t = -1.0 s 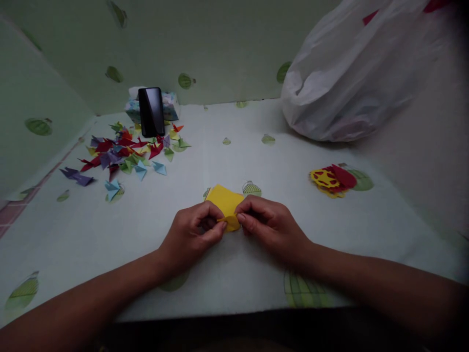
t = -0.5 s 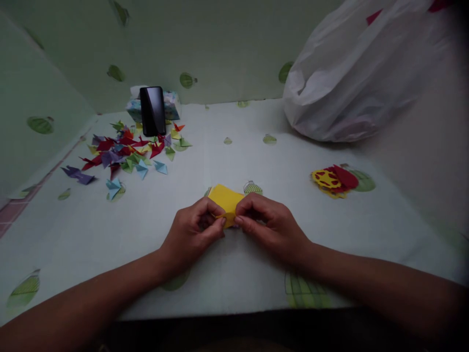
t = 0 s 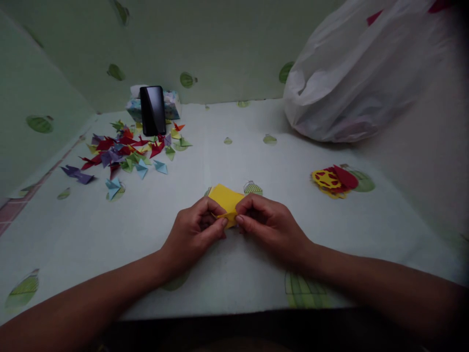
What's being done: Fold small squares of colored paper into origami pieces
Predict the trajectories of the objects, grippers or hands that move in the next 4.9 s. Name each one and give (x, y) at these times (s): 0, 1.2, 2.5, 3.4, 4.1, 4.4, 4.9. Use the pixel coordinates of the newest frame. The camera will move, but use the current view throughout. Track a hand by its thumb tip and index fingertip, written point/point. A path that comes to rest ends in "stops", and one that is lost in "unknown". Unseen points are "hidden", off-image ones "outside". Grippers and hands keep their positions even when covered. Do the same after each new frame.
small folded yellow paper: (230, 219) (230, 218) (232, 223) (232, 216) (236, 215) (233, 210) (231, 220)
left hand: (229, 221)/(225, 219) (230, 218)/(224, 215) (230, 222)/(230, 212) (236, 224)/(232, 233) (230, 216)/(225, 229) (230, 216)/(228, 216) (228, 219)/(227, 221)
right hand: (238, 217)/(240, 222) (238, 215)/(239, 222) (234, 219)/(236, 231) (234, 218)/(242, 227) (235, 213)/(243, 220) (235, 213)/(243, 220) (234, 219)/(237, 225)

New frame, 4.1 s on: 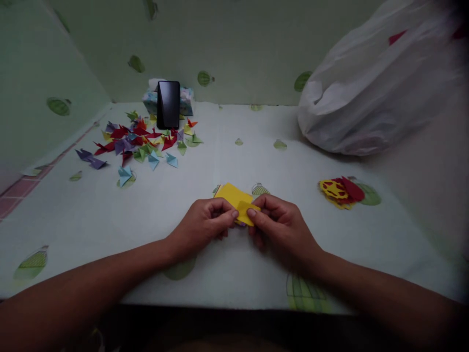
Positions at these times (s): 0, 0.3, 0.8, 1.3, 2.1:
small folded yellow paper: (245, 213) (243, 208) (240, 218) (240, 223) (244, 220)
left hand: (240, 213)/(233, 225) (240, 213)/(238, 213) (237, 216)/(236, 218) stops
right hand: (246, 211)/(252, 219) (245, 210)/(252, 218) (244, 216)/(246, 222) (244, 218)/(248, 228) (245, 216)/(248, 223)

